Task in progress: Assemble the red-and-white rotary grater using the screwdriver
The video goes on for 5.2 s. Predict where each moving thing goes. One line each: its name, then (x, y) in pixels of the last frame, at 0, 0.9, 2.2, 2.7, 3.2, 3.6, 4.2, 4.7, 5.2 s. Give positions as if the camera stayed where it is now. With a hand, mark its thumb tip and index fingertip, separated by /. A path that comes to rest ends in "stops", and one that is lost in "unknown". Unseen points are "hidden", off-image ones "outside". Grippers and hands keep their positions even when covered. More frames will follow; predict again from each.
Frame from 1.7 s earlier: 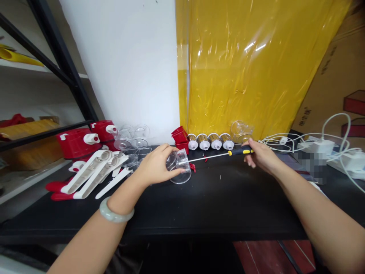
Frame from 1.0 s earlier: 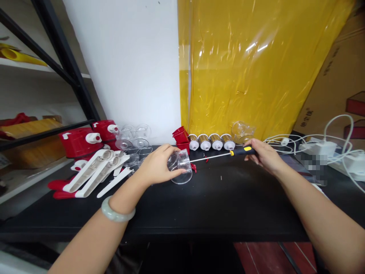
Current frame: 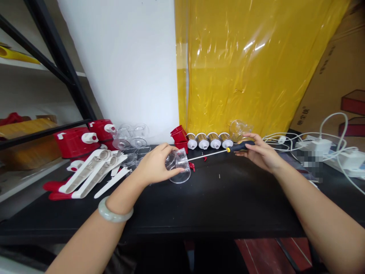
right hand: (245, 143)/(244, 139) (245, 142)/(243, 144) (244, 144)/(244, 140) (245, 139)/(243, 143) (246, 139)/(242, 144) (249, 137)/(244, 145) (245, 142)/(242, 143) (244, 141)/(244, 147) (245, 140)/(243, 146)

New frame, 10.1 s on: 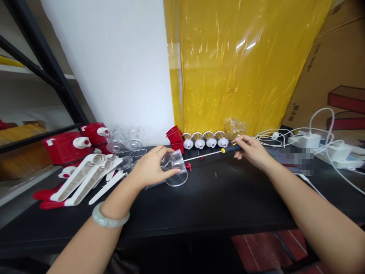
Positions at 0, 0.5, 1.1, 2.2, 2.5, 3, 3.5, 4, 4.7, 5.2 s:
right hand: (235, 140)/(235, 142) (238, 136)/(235, 142) (238, 141)/(238, 137) (237, 140)/(238, 137) (243, 136)/(240, 138) (240, 139)/(238, 136) (240, 137)/(236, 139) (231, 131)/(232, 137) (236, 134)/(236, 131) (235, 130)/(232, 135)

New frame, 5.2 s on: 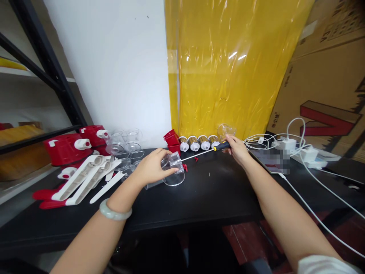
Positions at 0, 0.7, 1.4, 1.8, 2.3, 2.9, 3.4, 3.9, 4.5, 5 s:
right hand: (225, 135)/(223, 139) (231, 134)/(225, 135) (232, 134)/(225, 137) (232, 132)/(227, 140) (234, 131)/(225, 137) (231, 132)/(226, 139) (234, 131)/(226, 138) (231, 132)/(226, 136) (231, 131)/(227, 139) (230, 134)/(227, 137)

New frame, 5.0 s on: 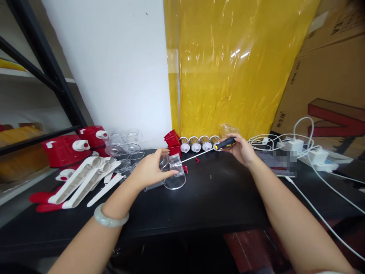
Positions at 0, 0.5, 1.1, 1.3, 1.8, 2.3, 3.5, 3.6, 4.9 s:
right hand: (233, 134)/(229, 138) (233, 135)/(228, 138) (232, 134)/(230, 145) (233, 135)/(228, 138) (231, 136)/(231, 141) (231, 134)/(230, 144) (230, 136)/(230, 140) (230, 135)/(231, 144) (228, 137)/(230, 145)

